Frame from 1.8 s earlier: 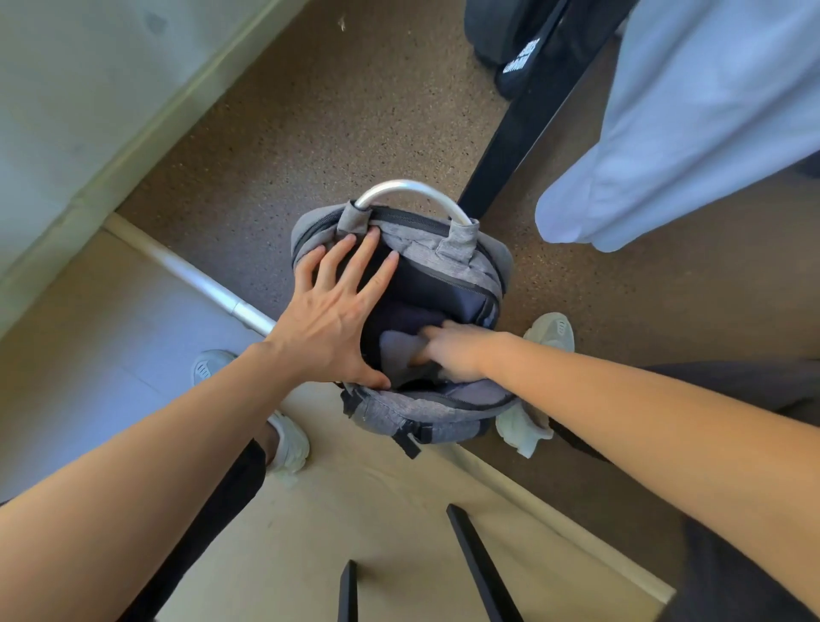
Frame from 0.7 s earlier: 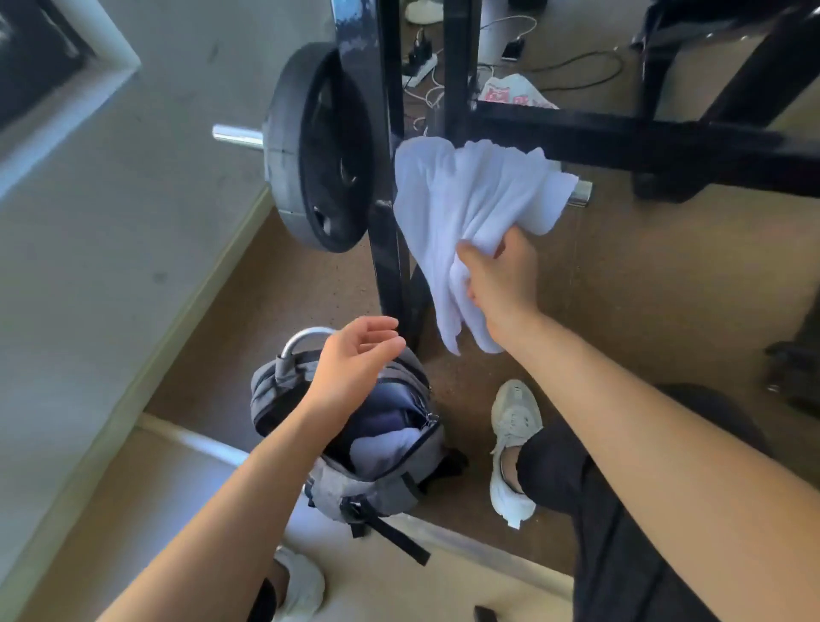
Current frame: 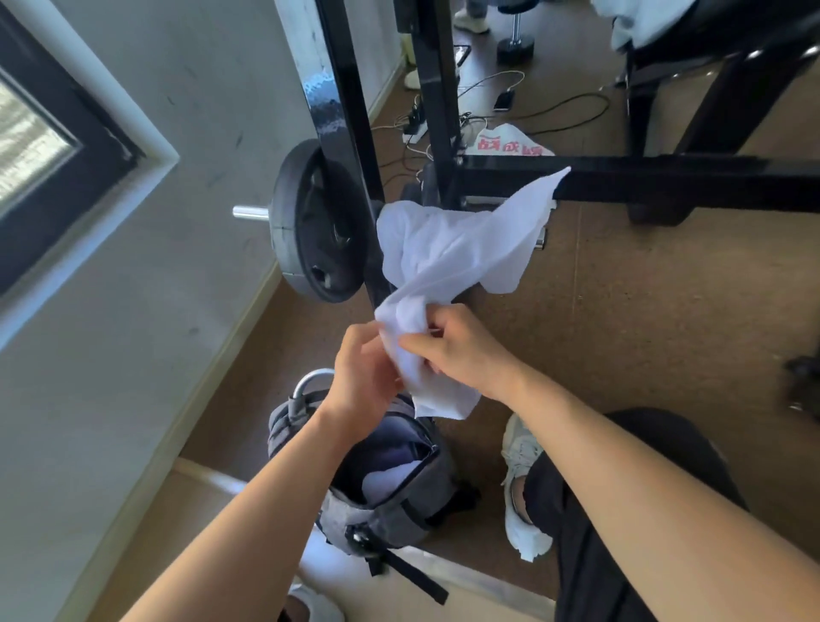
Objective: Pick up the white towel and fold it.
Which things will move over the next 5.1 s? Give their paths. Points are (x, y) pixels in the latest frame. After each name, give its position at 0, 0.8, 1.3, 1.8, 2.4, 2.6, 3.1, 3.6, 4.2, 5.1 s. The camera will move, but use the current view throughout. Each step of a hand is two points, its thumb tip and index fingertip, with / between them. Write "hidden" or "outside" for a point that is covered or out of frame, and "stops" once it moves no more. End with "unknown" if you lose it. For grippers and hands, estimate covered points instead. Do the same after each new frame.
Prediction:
white towel: (438, 289) (342, 562) (361, 498) (379, 489) (382, 484) (383, 485) (373, 474) (367, 466) (366, 464) (299, 615)
white towel: (407, 231) (429, 372) (458, 411) (471, 387) (459, 401) (444, 387) (416, 314) (466, 280) (469, 264) (469, 264)
left hand: (387, 333)/(437, 346) (326, 516)/(337, 478) (346, 436)/(353, 422) (376, 410)/(381, 406) (378, 400)/(385, 396) (377, 399)/(383, 398) (364, 378)/(371, 375) (355, 373)/(362, 364) (355, 364)/(364, 360) (279, 577)/(287, 567)
right hand: (403, 338)/(413, 344) (440, 371)/(425, 302) (444, 380)/(433, 344) (434, 412)/(428, 391) (456, 387)/(452, 385) (448, 380)/(451, 374) (409, 260)/(409, 267) (417, 237)/(440, 233) (383, 360)/(369, 320) (330, 593)/(326, 579)

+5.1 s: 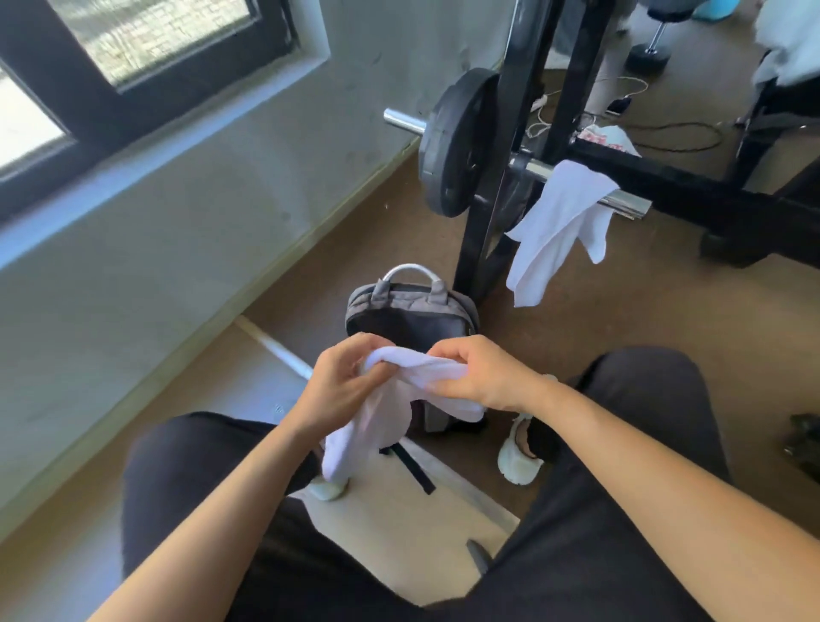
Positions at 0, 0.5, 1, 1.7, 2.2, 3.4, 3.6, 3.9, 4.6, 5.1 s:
white towel: (387, 398) (417, 454) (426, 451) (402, 397) (425, 372) (412, 417) (406, 419) (407, 424) (407, 428) (431, 420)
left hand: (394, 359)/(400, 356) (387, 407)/(402, 401) (369, 425)/(370, 416) (315, 374)/(303, 381) (277, 374)/(268, 386) (399, 398)/(399, 386) (392, 388)/(401, 380) (392, 385)/(406, 380) (394, 393)/(416, 385) (396, 409)/(412, 391)
right hand: (424, 382)/(421, 375) (422, 427)/(415, 424) (429, 428)/(437, 432) (475, 385)/(515, 385) (542, 304)/(570, 339) (423, 386)/(431, 323) (413, 395)/(404, 371) (409, 392)/(412, 385) (400, 389)/(399, 378) (427, 363)/(426, 361)

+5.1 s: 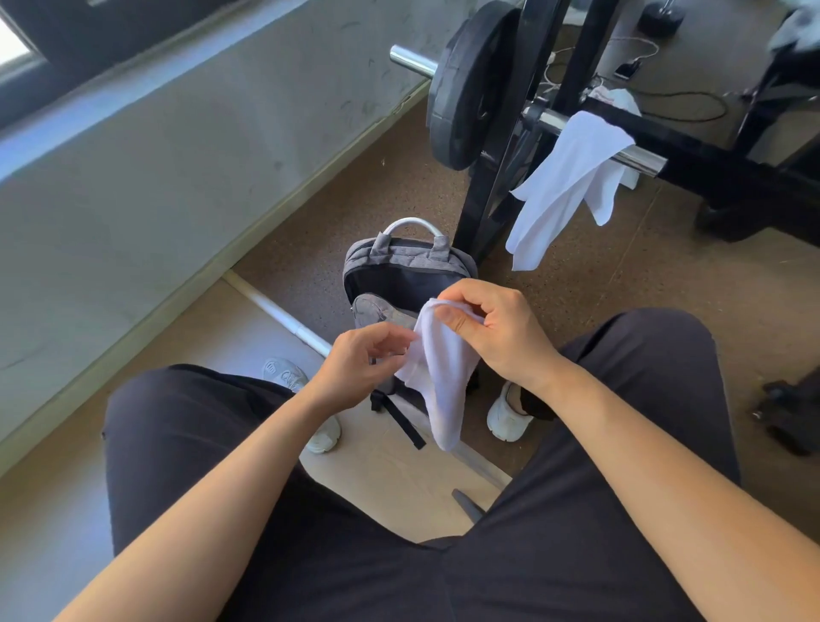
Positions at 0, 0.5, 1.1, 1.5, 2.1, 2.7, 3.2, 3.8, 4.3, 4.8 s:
white towel: (439, 365) (460, 346) (444, 310) (409, 320) (424, 371) (406, 346) (431, 353) (451, 330) (457, 318) (464, 321)
left hand: (400, 359)/(417, 341) (425, 374)/(416, 375) (343, 292)/(354, 283) (311, 277)/(309, 306) (413, 319)/(405, 329) (394, 320)/(401, 320) (403, 347)/(412, 319) (449, 345)/(432, 294) (390, 365)/(401, 354) (357, 379)/(382, 358)
right hand: (438, 308)/(436, 307) (476, 287)/(468, 288) (558, 238)/(551, 259) (517, 267)/(517, 283) (420, 318)/(424, 322) (434, 323)/(430, 288) (431, 309)/(423, 298) (461, 290)/(452, 288) (477, 268)/(469, 261) (522, 266)/(518, 269)

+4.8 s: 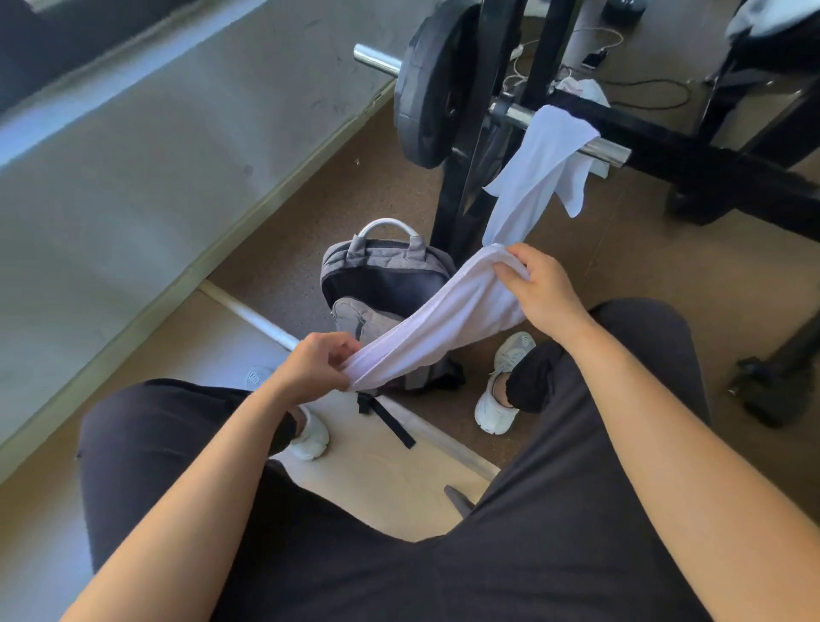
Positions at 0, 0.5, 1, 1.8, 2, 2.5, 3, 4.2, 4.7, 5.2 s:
white towel: (442, 321) (444, 324) (457, 303) (443, 310) (425, 307) (416, 333) (409, 342) (401, 323) (405, 328) (410, 322)
left hand: (338, 386)/(362, 363) (307, 372)/(319, 347) (354, 328)/(364, 309) (366, 351)/(378, 341) (331, 302)/(362, 307) (365, 318)/(355, 312) (397, 336)/(408, 320) (353, 303)/(351, 307) (401, 341)/(373, 322) (385, 345)/(378, 298)
right hand: (495, 263)/(492, 266) (501, 257)/(494, 267) (467, 239)/(444, 251) (520, 230)/(500, 244) (510, 252)/(501, 259) (464, 280)/(468, 298) (406, 306)/(411, 308) (425, 312)/(411, 288) (425, 322)/(429, 301) (421, 306)/(422, 313)

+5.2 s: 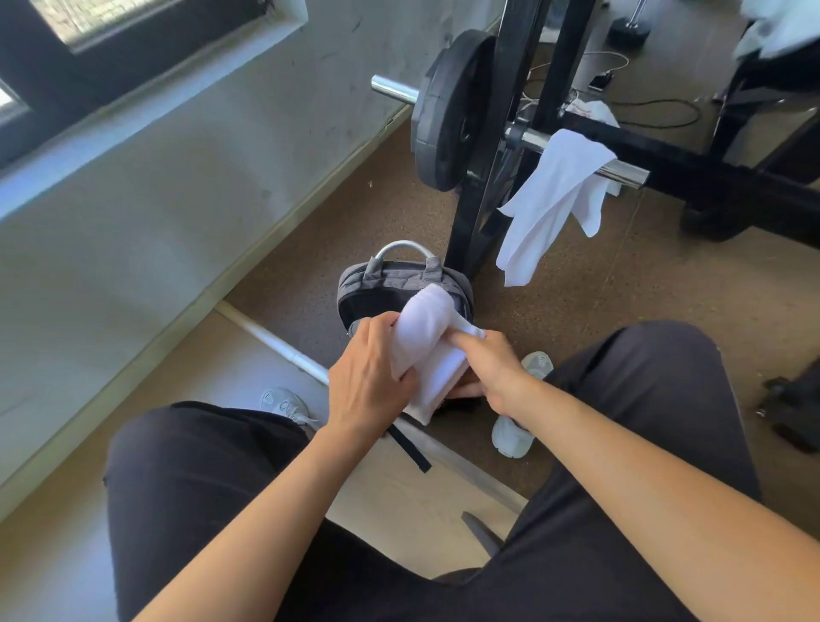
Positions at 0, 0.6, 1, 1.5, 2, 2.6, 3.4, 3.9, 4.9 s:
white towel: (430, 346) (448, 334) (429, 358) (433, 371) (425, 309) (410, 340) (415, 386) (404, 388) (435, 349)
gray backpack with metal handle: (404, 328) (404, 328) (404, 328) (404, 328) (399, 318) (403, 311) (407, 327) stops
left hand: (406, 369)/(399, 322) (420, 380)/(451, 342) (432, 379)/(431, 349) (407, 400)/(409, 365) (386, 330)/(389, 269) (391, 352)/(406, 276) (392, 366)/(403, 294) (393, 365)/(405, 294) (407, 319)/(404, 299)
right hand: (442, 330)/(442, 337) (450, 320)/(440, 314) (437, 346)/(423, 326) (443, 387)/(421, 307) (443, 317)/(442, 312) (422, 350)/(421, 329) (438, 384)/(429, 358) (410, 387)/(400, 372) (475, 254)/(473, 254)

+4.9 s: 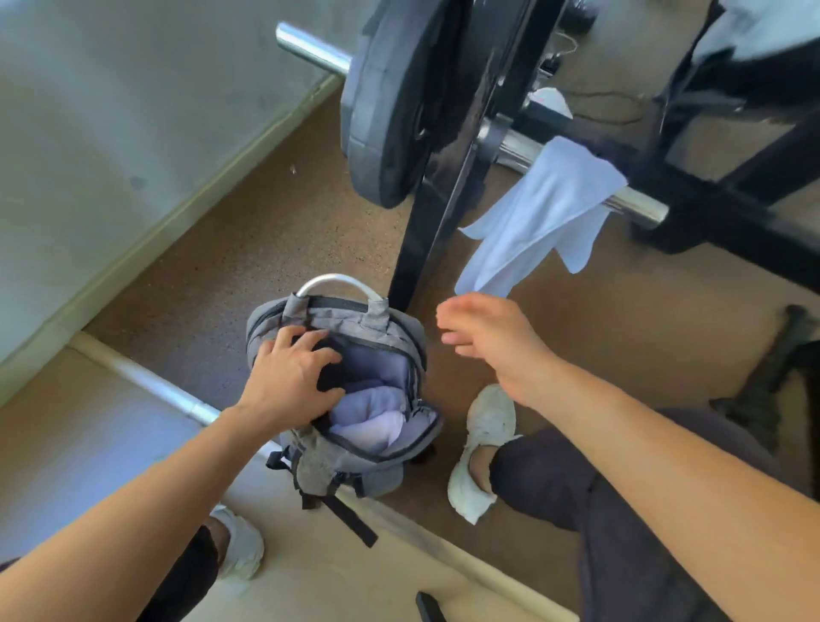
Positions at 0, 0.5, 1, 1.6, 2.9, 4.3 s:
white towel: (545, 212) (534, 214) (560, 233) (363, 555) (380, 516) (367, 513)
left hand: (343, 391)/(338, 357) (439, 319)/(446, 319) (496, 337)/(511, 312) (443, 618)/(471, 579) (244, 539)/(224, 573) (320, 543)/(332, 571)
right hand: (440, 317)/(436, 312) (564, 192)/(552, 208) (548, 295)/(531, 304) (436, 495)/(462, 406) (444, 470)/(404, 488) (389, 538)/(391, 527)

